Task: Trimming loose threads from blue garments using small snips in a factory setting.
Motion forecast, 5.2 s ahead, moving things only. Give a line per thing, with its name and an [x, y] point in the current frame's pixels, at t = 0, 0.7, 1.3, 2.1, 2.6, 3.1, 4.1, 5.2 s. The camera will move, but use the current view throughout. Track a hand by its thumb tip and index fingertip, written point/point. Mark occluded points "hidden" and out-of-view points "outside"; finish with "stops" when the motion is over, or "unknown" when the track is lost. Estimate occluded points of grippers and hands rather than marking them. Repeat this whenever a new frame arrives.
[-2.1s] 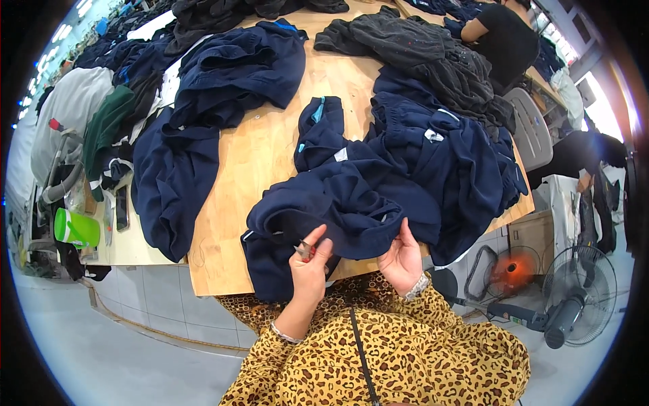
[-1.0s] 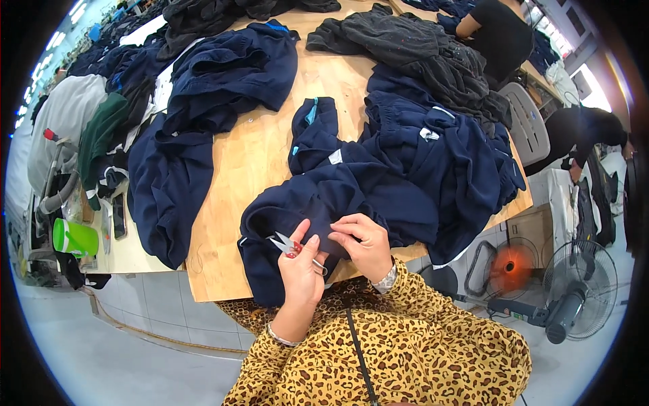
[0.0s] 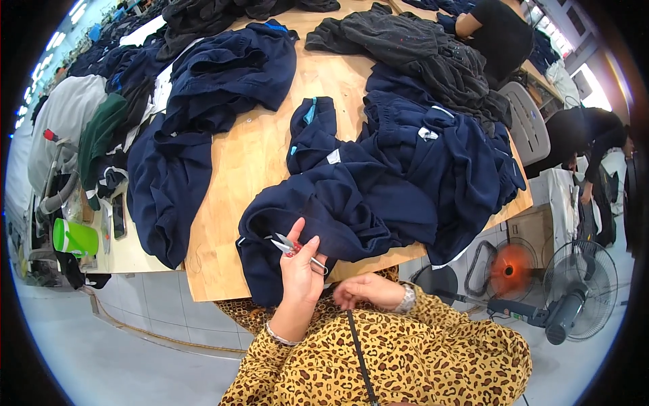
small red-handled thread snips: [291, 249] [286, 252] [283, 250] [301, 245] [319, 237] [316, 211] [325, 215] hidden
navy shorts with white stripe: [319, 211] [324, 212] [331, 214] [338, 211] [336, 203] [338, 202] [338, 203] [332, 204]
left hand: [315, 239]/[305, 220] [286, 238]/[285, 232] [306, 246]/[305, 239] [316, 237]/[313, 227] [339, 234]/[329, 224] [334, 215]/[335, 218] [340, 220]/[339, 224] [337, 228]/[336, 225]
right hand: [348, 285]/[337, 298] [396, 228]/[377, 223] [409, 234]/[394, 219] [366, 254]/[352, 249] [363, 212]/[354, 212] [361, 210]/[353, 213] [350, 230]/[350, 213] [347, 231]/[349, 202]

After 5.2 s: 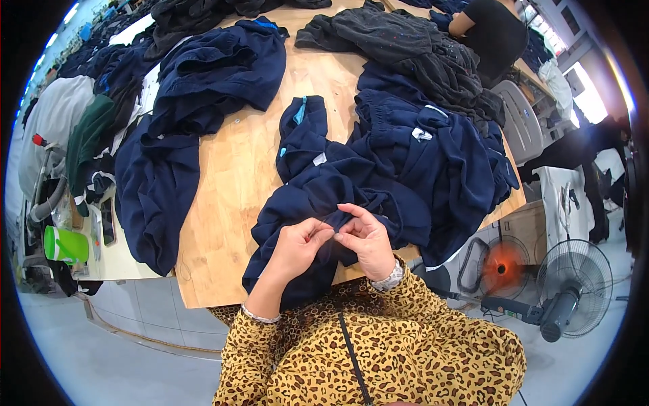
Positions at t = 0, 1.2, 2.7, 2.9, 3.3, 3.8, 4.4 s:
small red-handled thread snips: hidden hidden [316, 235] [321, 236] [311, 227] [313, 226] [331, 240]
left hand: [328, 233]/[327, 230] [325, 239]/[321, 239] [319, 250]/[309, 228] [317, 245]/[310, 227] [310, 241]/[306, 217] [312, 242]/[308, 217] [335, 247]/[324, 240]
right hand: [338, 235]/[340, 205] [338, 231]/[341, 230] [342, 214]/[343, 216] [341, 213]/[342, 214] [338, 211]/[337, 211] [343, 205]/[341, 208] [354, 223]/[353, 225]

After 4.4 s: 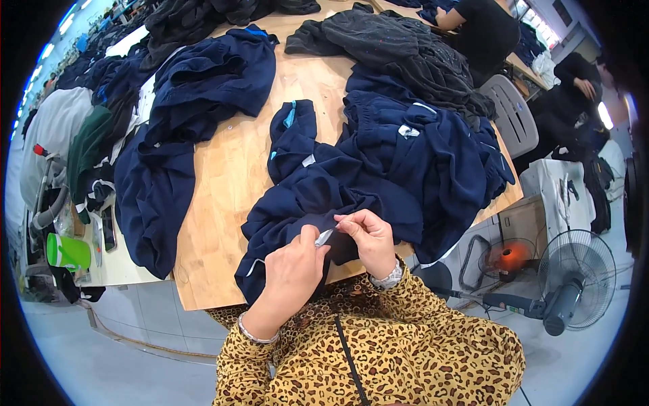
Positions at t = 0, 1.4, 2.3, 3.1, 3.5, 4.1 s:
small red-handled thread snips: [321, 240] [253, 274] hidden hidden hidden hidden
navy shorts with white stripe: [314, 211] [311, 218] [316, 223] [296, 168] [296, 169] [290, 191]
left hand: [326, 246]/[314, 239] [256, 257]/[261, 258] [165, 230]/[164, 199] [238, 262]/[238, 254] [242, 261]/[236, 254] [187, 281]/[183, 280]
right hand: [343, 222]/[342, 224] [379, 208]/[365, 208] [427, 182]/[419, 169] [381, 215]/[387, 192] [382, 217]/[388, 197] [406, 218]/[416, 205]

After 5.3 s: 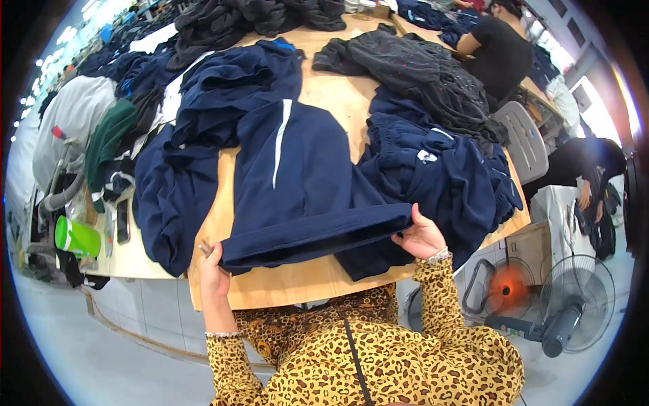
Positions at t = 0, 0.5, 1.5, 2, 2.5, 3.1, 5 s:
small red-handled thread snips: [207, 250] [234, 245] [302, 233] [294, 246] [261, 244] [217, 268] [241, 260]
navy shorts with white stripe: [299, 188] [296, 188] [293, 186] [294, 187] [312, 192] [306, 200] [225, 1]
left hand: [218, 244]/[220, 242] [231, 243]/[233, 243] [320, 228]/[317, 233] [311, 241]/[309, 228] [264, 241]/[264, 236] [217, 265]/[216, 262] [241, 261]/[237, 257]
right hand: [416, 203]/[399, 207] [368, 220]/[354, 201] [345, 230]/[343, 222] [349, 257]/[343, 247] [402, 245]/[405, 233] [405, 243]/[409, 232] outside

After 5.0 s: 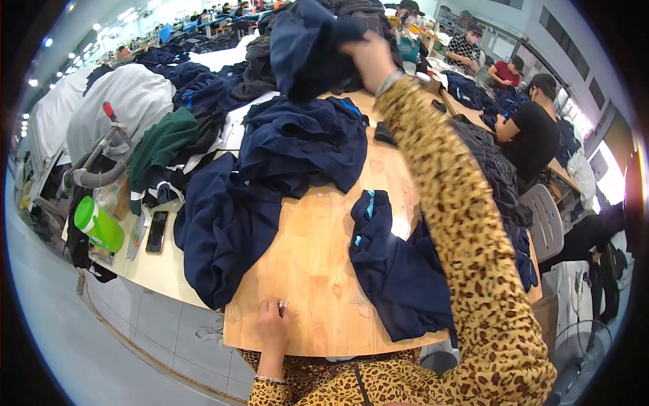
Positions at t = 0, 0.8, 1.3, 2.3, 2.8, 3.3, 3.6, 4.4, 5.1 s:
small red-handled thread snips: [282, 308] [353, 293] [280, 331] [266, 303] [303, 303] [330, 307] [358, 318] [359, 308] [360, 300]
navy shorts with white stripe: [312, 49] [315, 133] stops
navy shorts with light blue stripe: [398, 274] [397, 275] [385, 325] [340, 271] [333, 264] [357, 272] [353, 275] stops
left hand: [282, 308]/[279, 304] [359, 292]/[356, 288] [277, 312]/[282, 310] [276, 297]/[275, 291] [307, 297]/[308, 293] [341, 300]/[339, 295] [374, 311]/[371, 304] [384, 303]/[381, 298] [374, 308]/[364, 288]
right hand: [344, 54]/[340, 44] [409, 324]/[418, 307] [423, 349]/[416, 337] [408, 283]/[412, 272] [359, 264]/[357, 268] [413, 292]/[414, 286] [393, 305]/[397, 286] [387, 309]/[388, 286] [396, 296]/[390, 297]

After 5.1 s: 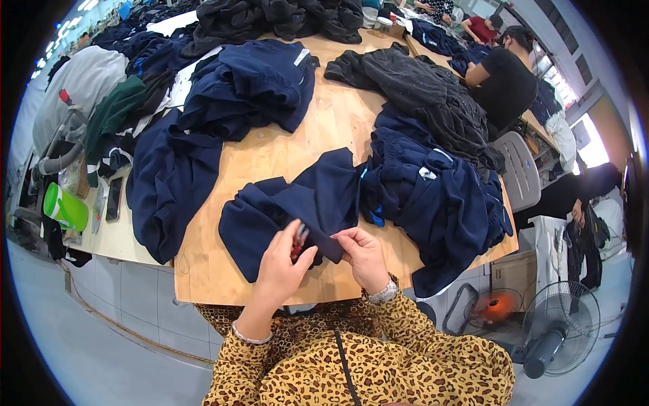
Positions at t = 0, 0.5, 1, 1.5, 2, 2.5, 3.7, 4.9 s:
small red-handled thread snips: [299, 240] [325, 250] [327, 250] [330, 250] [302, 237] [317, 250] [299, 250] [310, 247]
left hand: [315, 248]/[303, 226] [330, 258]/[321, 243] [331, 258]/[322, 243] [332, 258]/[325, 242] [315, 240]/[306, 223] [332, 246]/[329, 243] [322, 258]/[313, 229] [331, 249]/[332, 253]
right hand: [343, 235]/[336, 237] [343, 235]/[337, 237] [341, 239]/[336, 241] [344, 235]/[337, 238] [357, 234]/[362, 214] [350, 249]/[362, 224] [347, 244]/[320, 254] [352, 249]/[375, 226]

